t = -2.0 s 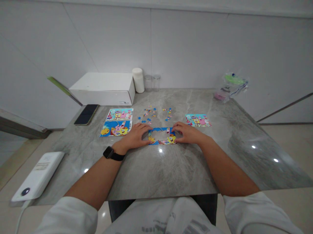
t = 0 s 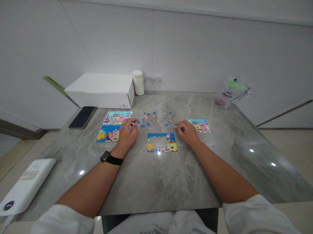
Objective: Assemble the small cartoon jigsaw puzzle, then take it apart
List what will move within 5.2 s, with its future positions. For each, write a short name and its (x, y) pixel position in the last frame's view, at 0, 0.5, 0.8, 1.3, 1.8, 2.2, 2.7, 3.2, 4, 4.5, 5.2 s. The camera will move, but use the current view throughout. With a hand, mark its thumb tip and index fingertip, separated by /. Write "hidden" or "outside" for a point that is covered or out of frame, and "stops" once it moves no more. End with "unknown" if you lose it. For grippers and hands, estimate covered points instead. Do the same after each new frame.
small yellow-pink jigsaw piece: (164, 113) (164, 113) (164, 113) (164, 113) (164, 113) (164, 113) (165, 113) (162, 121) (168, 134) (168, 138) (167, 139)
left hand: (135, 125)/(138, 121) (140, 130)/(142, 126) (140, 130)/(141, 128) (141, 130)/(141, 128) (140, 129)/(142, 126) (140, 129)/(142, 126) (140, 129)/(143, 126) (142, 130)/(145, 127) (167, 165)/(172, 157) (167, 170)/(173, 160) (168, 172)/(174, 161)
right hand: (178, 128)/(175, 126) (178, 128)/(175, 126) (178, 128)/(175, 127) (178, 128)/(174, 127) (178, 128)/(175, 126) (175, 118)/(173, 116) (167, 113)/(166, 113) (163, 123)/(164, 122) (170, 135)/(167, 136) (170, 139)/(168, 140) (170, 140)/(167, 140)

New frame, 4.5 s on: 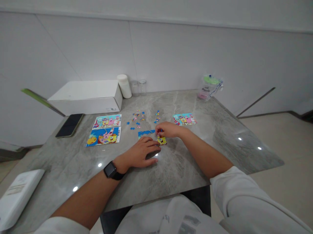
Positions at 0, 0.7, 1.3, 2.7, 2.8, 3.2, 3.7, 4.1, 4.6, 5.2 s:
left hand: (157, 161)/(163, 152) (158, 162)/(163, 152) (158, 161)/(162, 153) (141, 147)/(140, 138) (141, 147)/(141, 138) (143, 144)/(142, 137) (136, 132)/(138, 131) stops
right hand: (159, 134)/(157, 135) (160, 135)/(156, 136) (159, 134)/(157, 133) (164, 142)/(160, 135) (165, 142)/(160, 136) (164, 139)/(161, 134) (163, 126)/(163, 125) (166, 127)/(165, 128) (166, 129)/(165, 129) (164, 126)/(164, 127)

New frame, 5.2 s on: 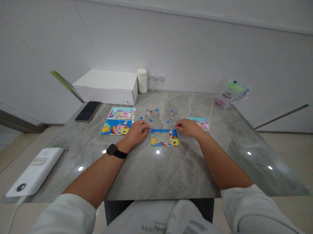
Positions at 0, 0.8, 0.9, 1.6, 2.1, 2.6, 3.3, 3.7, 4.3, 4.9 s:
small multicolored jigsaw piece: (156, 116) (156, 117) (156, 117) (167, 120) (170, 130) (169, 138) (168, 139) (168, 139) (170, 136) (169, 139)
left hand: (148, 130)/(150, 130) (146, 127)/(150, 126) (146, 128)/(150, 126) (147, 129)/(151, 127) (161, 145)/(166, 143) (163, 152)/(168, 150) stops
right hand: (177, 127)/(176, 128) (156, 114)/(157, 113) (156, 115)/(156, 113) (167, 120)/(166, 120) (170, 130)/(168, 131) (171, 139)/(169, 139) (170, 140)/(168, 140) (170, 140)/(168, 141) (171, 135)/(170, 135) (171, 139)/(168, 139)

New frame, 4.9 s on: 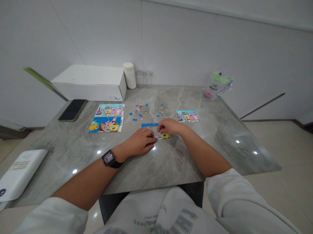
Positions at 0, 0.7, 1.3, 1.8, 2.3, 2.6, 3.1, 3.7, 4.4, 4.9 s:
small multicolored jigsaw piece: (159, 132) (158, 132) (158, 133) (166, 123) (170, 120) (163, 132) (161, 132) (161, 132) (170, 120) (169, 121)
left hand: (154, 146)/(158, 142) (153, 146)/(158, 142) (154, 146)/(157, 142) (153, 146)/(158, 142) (154, 146)/(158, 142) (155, 147)/(158, 142) (154, 148)/(158, 142) (154, 148)/(156, 144) (146, 129)/(149, 129) (142, 124)/(144, 123)
right hand: (162, 132)/(159, 132) (161, 134)/(159, 133) (160, 134)/(158, 134) (168, 123)/(166, 123) (171, 120)/(169, 118) (166, 133)/(164, 131) (165, 139)/(164, 136) (163, 138)/(164, 136) (170, 119)/(170, 119) (164, 112)/(162, 110)

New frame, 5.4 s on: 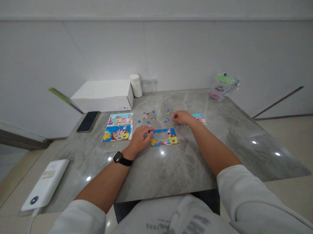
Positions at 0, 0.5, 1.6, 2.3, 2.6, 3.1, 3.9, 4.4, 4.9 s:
small cartoon-patterned jigsaw piece: (173, 120) (168, 131) (167, 137) (177, 123) (176, 122) hidden hidden hidden hidden
left hand: (152, 133)/(154, 131) (164, 149)/(167, 147) (164, 151)/(167, 148) (163, 150)/(166, 147) (160, 144)/(163, 141) (143, 130)/(143, 123) (141, 128)/(140, 121) stops
right hand: (175, 120)/(173, 120) (167, 135)/(168, 135) (169, 138)/(168, 139) (177, 122)/(177, 122) (177, 120)/(176, 120) (165, 119)/(164, 119) (155, 115)/(153, 115) (151, 109)/(148, 108) (155, 112)/(153, 111)

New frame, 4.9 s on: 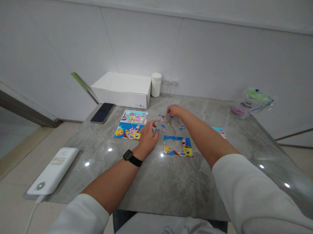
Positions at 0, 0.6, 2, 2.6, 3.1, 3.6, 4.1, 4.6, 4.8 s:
small pinkish jigsaw piece: (168, 113) (185, 121) (181, 146) (182, 144) (181, 146) (188, 140) (194, 132) stops
left hand: (157, 131)/(157, 122) (165, 139)/(169, 133) (178, 165)/(182, 160) (178, 165)/(182, 161) (178, 163)/(182, 159) (166, 140)/(170, 135) (158, 130)/(160, 123) stops
right hand: (170, 115)/(168, 114) (184, 122)/(182, 122) (184, 148)/(181, 148) (185, 145)/(182, 144) (183, 148)/(181, 147) (189, 142)/(187, 141) (197, 132)/(195, 130) (196, 127)/(194, 127) (195, 124)/(192, 122)

